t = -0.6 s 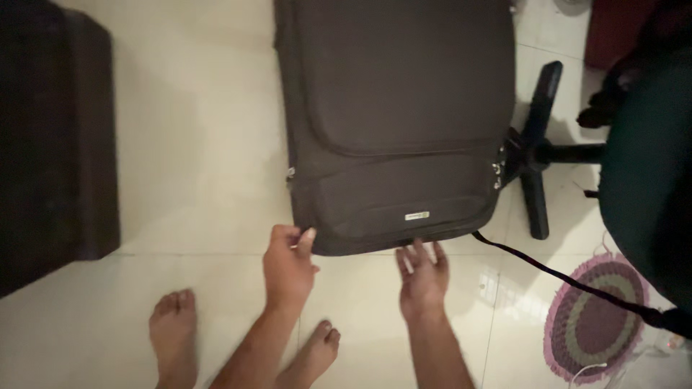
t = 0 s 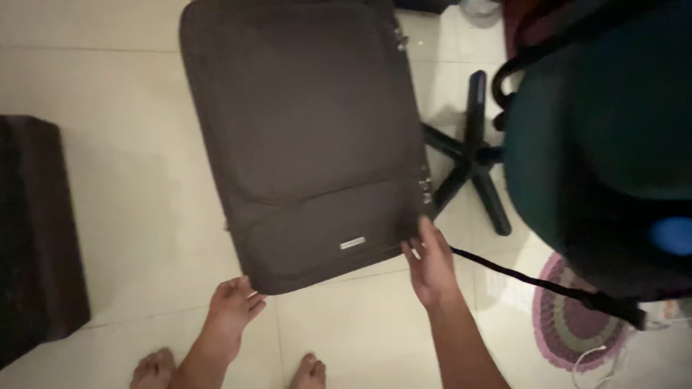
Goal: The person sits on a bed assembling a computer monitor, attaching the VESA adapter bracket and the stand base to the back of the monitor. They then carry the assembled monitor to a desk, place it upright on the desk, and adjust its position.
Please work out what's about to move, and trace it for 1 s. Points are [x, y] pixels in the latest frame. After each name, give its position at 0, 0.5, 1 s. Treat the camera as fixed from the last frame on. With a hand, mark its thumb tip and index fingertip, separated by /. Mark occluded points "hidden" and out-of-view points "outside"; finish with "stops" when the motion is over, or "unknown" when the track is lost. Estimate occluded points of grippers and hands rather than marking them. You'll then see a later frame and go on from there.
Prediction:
dark brown suitcase: [310, 135] [312, 154] [249, 194]
left hand: [244, 278]/[246, 281] [239, 274]/[252, 286] [272, 212]/[224, 181]
right hand: [426, 222]/[427, 224] [407, 206]/[423, 201] [371, 286]/[387, 283]

